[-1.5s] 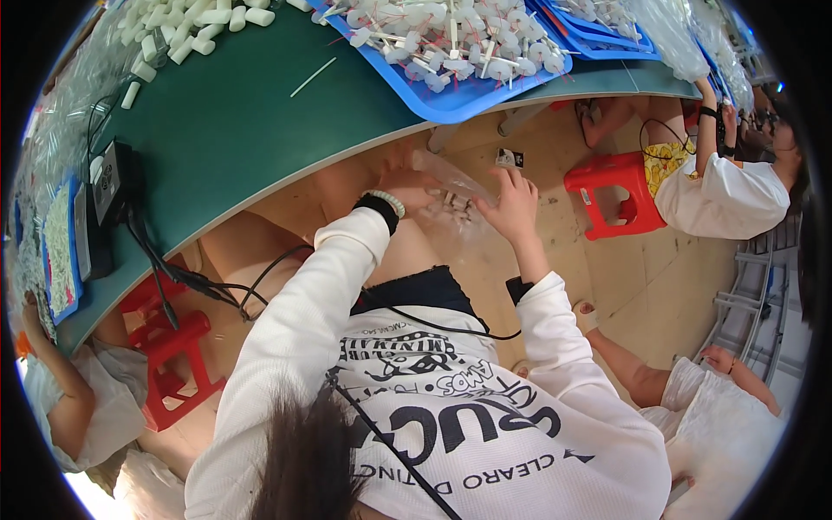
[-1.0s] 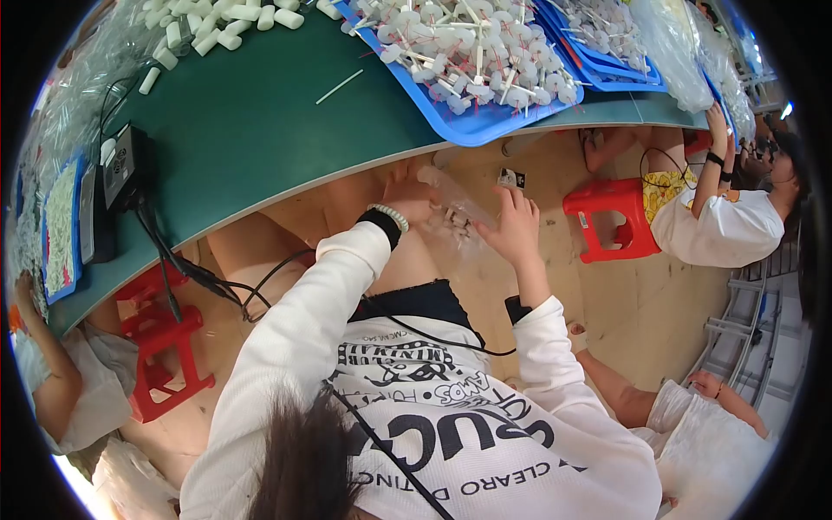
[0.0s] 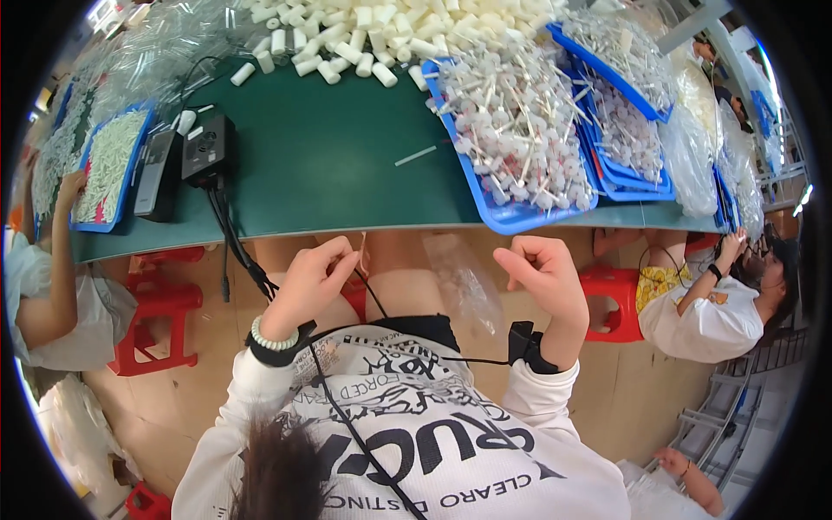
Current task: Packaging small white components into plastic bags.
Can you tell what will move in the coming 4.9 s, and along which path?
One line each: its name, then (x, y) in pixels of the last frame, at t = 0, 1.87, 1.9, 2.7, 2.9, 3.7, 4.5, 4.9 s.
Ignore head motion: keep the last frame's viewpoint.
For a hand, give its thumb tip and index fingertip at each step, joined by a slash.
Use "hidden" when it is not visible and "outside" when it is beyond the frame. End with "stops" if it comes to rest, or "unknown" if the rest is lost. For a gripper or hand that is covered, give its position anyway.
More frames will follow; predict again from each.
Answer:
white foam cylinder: hidden (445, 174) (453, 181) (382, 301) (378, 305) (367, 324) stops
white stem with grey cap and red wires: hidden hidden hidden (460, 145) (448, 137) (366, 149) (334, 157) (335, 158)
left hand: (358, 262)/(351, 267) (425, 157)/(437, 125) (433, 160)/(445, 130) (454, 143)/(460, 132) (443, 134)/(449, 120) (352, 153)/(354, 128) (325, 171)/(325, 155) (321, 174)/(323, 155)
right hand: (502, 251)/(519, 276) (440, 178)/(435, 167) (450, 186)/(446, 175) (374, 307)/(379, 289) (373, 310)/(376, 294) (361, 329)/(366, 314) stops

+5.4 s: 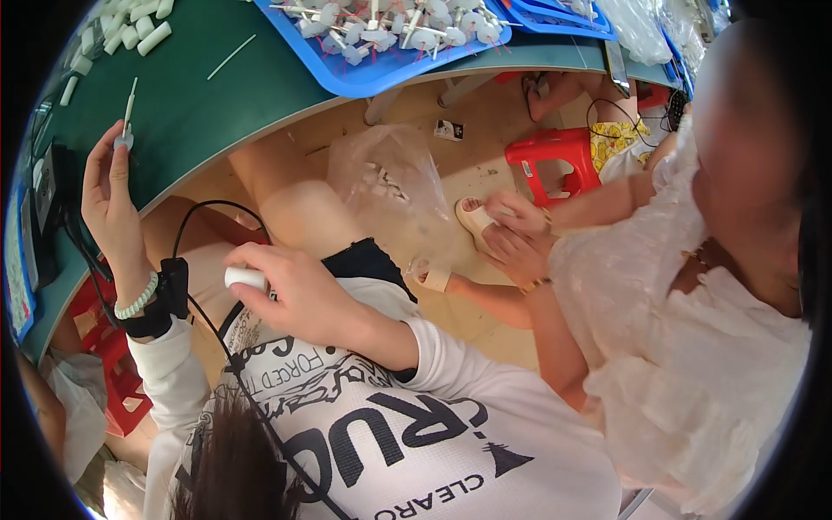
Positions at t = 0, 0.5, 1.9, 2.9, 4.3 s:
white foam cylinder: (247, 279) (255, 271) (171, 157) (151, 156) (105, 142)
white stem with grey cap and red wires: (127, 120) (116, 128) (127, 214) (129, 166) (170, 111)
left hand: (116, 147)/(118, 128) (114, 157)/(115, 139) (131, 228)/(124, 202) (136, 201)/(156, 171) (89, 160)/(103, 119)
right hand: (236, 288)/(235, 266) (246, 278)/(246, 258) (189, 168)/(155, 137) (171, 159)/(122, 141) (191, 150)/(162, 94)

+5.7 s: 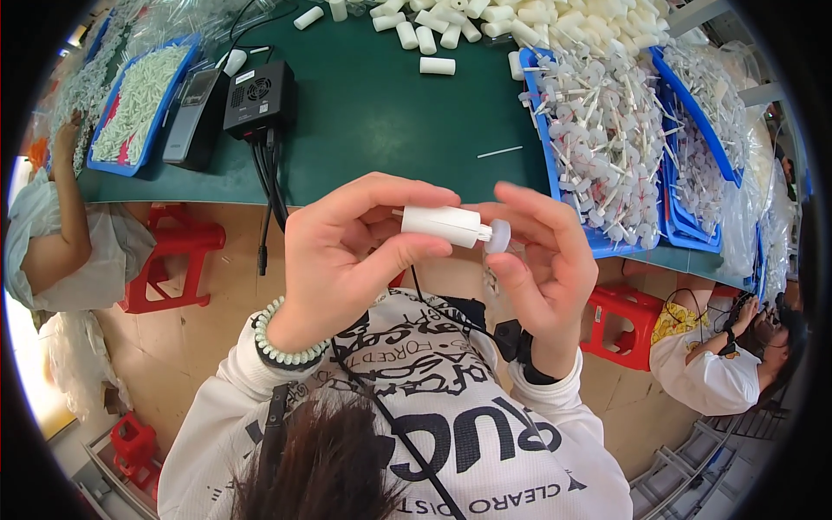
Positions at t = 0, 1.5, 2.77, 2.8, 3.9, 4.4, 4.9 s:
white foam cylinder: (441, 225) (409, 211) (307, 148) (320, 150) (373, 211) (381, 256) (408, 245)
white stem with grey cap and red wires: (493, 235) (436, 214) (272, 155) (283, 155) (320, 228) (321, 263) (358, 239)
clear plastic tube: hidden hidden (383, 86) (385, 107) (460, 209) (459, 261) (449, 250)
left hand: (434, 240)/(441, 197) (397, 222)/(427, 179) (288, 142)/(290, 116) (300, 144)/(304, 123) (368, 238)/(345, 199) (366, 283)/(347, 248) (376, 266)/(356, 205)
right hand: (485, 251)/(489, 203) (443, 244)/(451, 186) (399, 85)/(388, 57) (401, 113)/(387, 82) (447, 242)/(435, 166) (442, 271)/(437, 214) (435, 278)/(447, 221)

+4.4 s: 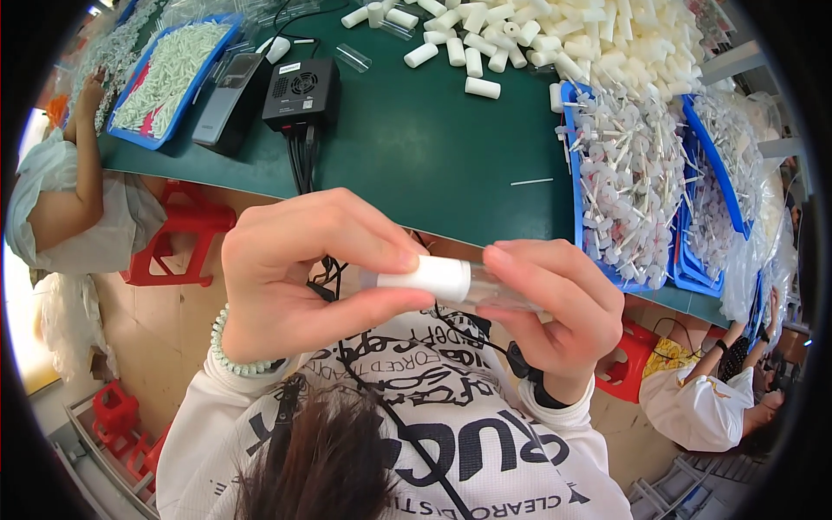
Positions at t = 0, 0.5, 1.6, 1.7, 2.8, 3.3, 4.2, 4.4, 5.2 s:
white foam cylinder: (429, 277) (456, 269) (440, 272) (446, 288) (432, 259) (447, 293) (460, 300) stops
white stem with grey cap and red wires: (369, 276) (408, 257) (484, 271) (479, 285) (450, 258) (461, 293) (470, 300) (472, 295) (487, 295)
clear plastic tube: (501, 290) (494, 279) (441, 272) (447, 288) (435, 259) (451, 293) (463, 301) stops
left hand: (409, 299)/(401, 266) (426, 287)/(415, 226) (444, 298)/(448, 241) (444, 311)/(444, 258) (422, 275)/(432, 244) (420, 307)/(433, 279) (423, 308)/(449, 277) (442, 311)/(456, 279) (491, 332)/(478, 324)
right hand: (479, 295)/(491, 246) (471, 301)/(492, 251) (486, 288)/(494, 257) (479, 299)/(491, 276) (462, 269)/(464, 250) (466, 293)/(470, 284) (483, 292)/(483, 289) (483, 290)/(485, 285) (500, 305)/(507, 293)

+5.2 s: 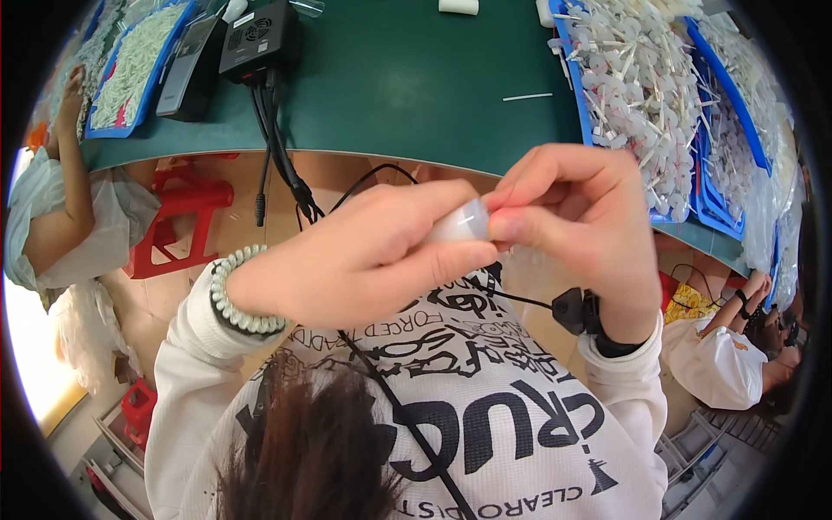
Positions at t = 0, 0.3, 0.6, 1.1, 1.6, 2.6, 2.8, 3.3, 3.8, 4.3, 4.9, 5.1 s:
white foam cylinder: (452, 227) (470, 234) (475, 211) hidden hidden hidden hidden hidden hidden hidden hidden hidden
clear plastic tube: (456, 226) (473, 233) (476, 211) hidden hidden hidden hidden hidden hidden hidden hidden hidden
white foam cylinder: (458, 5) (458, 5) (458, 5) (458, 5) (458, 5) (458, 5) (458, 5) outside (509, 136) (495, 171) (510, 141) (522, 144)
white stem with grey cap and red wires: hidden hidden hidden hidden hidden hidden (434, 71) (370, 81) (386, 139) (428, 164) (413, 126) (422, 130)
left hand: (486, 264)/(472, 257) (493, 238)/(488, 283) (497, 224)/(497, 243) (485, 270)/(499, 216) (425, 231)/(443, 208) (418, 105)/(422, 47) (405, 99)/(417, 41) (356, 93)/(379, 87) (417, 142)/(422, 123) (418, 179)/(440, 158) (409, 136)/(421, 101) (416, 138)/(417, 102)
right hand: (496, 230)/(504, 214) (520, 224)/(519, 209) (520, 216)/(510, 205) (543, 265)/(549, 257) (546, 280)/(541, 273) (669, 70)/(671, 67) (424, 74)/(426, 76) (459, 15)/outside (545, 102)/(458, 101) (514, 110)/(465, 132) (489, 162)/(494, 126) (496, 163)/(507, 112)

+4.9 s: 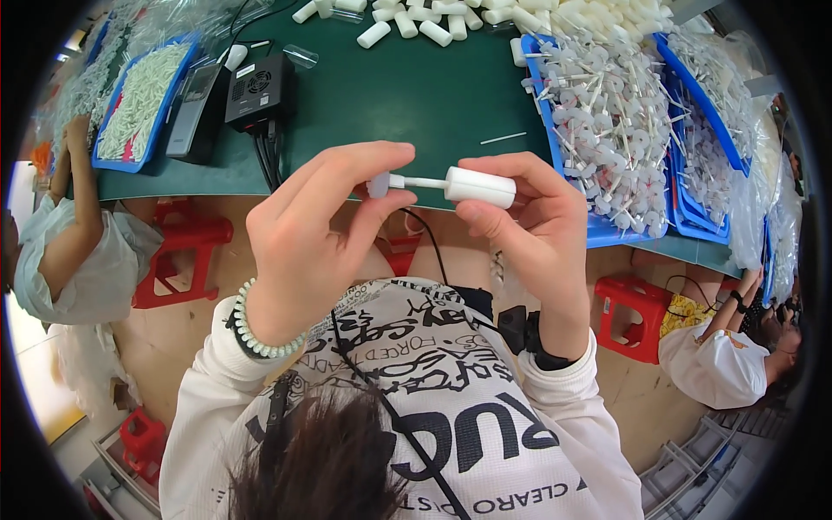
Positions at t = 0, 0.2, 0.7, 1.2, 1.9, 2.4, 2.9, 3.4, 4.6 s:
white foam cylinder: (480, 188) (490, 190) (485, 197) (471, 207) (480, 222) (485, 225) (476, 245) (478, 251) (349, 179)
white stem with grey cap and red wires: (397, 182) (404, 185) (409, 194) (430, 203) (430, 221) (436, 235) (433, 242) (438, 247) (312, 193)
left hand: (394, 189)/(403, 161) (400, 191)/(399, 162) (404, 205)/(405, 175) (410, 208)/(419, 188) (418, 245)/(425, 197) (428, 259)/(429, 215) (423, 267)/(430, 218) (419, 266)/(435, 217) (320, 207)/(320, 173)
right hand: (463, 208)/(467, 175) (470, 208)/(477, 162) (463, 218)/(469, 171) (458, 221)/(469, 194) (470, 244)/(470, 182) (471, 252)/(486, 174) (460, 271)/(466, 204) (452, 265)/(471, 224) (432, 167)/(445, 133)

